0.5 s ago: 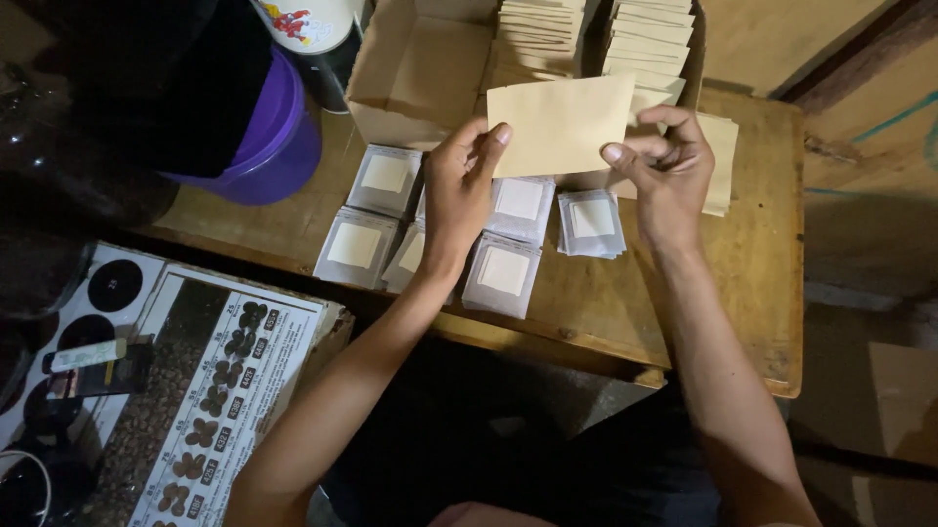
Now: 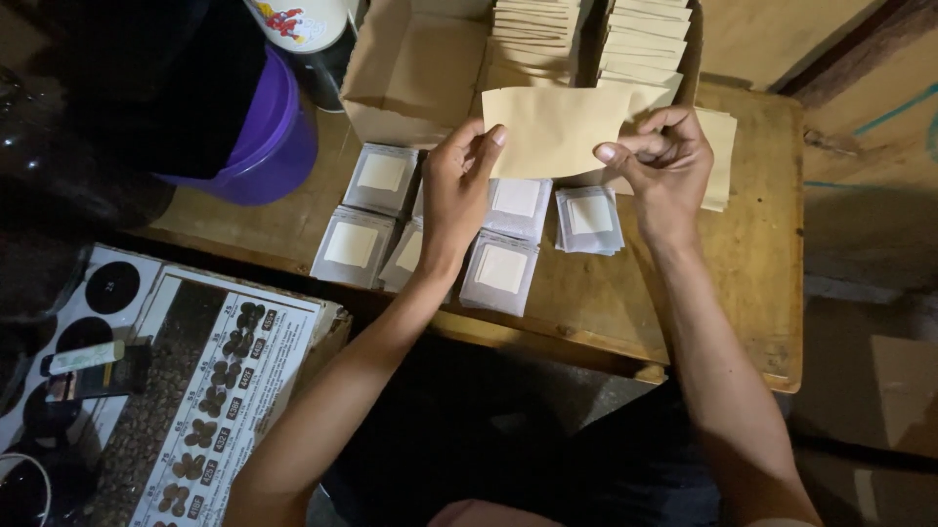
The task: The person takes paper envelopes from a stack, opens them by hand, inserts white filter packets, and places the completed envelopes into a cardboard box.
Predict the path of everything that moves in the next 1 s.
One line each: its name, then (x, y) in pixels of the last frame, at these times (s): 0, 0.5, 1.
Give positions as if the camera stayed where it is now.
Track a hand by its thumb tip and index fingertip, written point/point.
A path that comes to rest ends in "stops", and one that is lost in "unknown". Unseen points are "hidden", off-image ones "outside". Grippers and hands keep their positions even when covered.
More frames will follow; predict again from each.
left hand: (497, 132)/(503, 147) (506, 139)/(508, 150) (516, 145)/(504, 173)
right hand: (597, 140)/(643, 127) (613, 135)/(654, 91) (612, 136)/(656, 118)

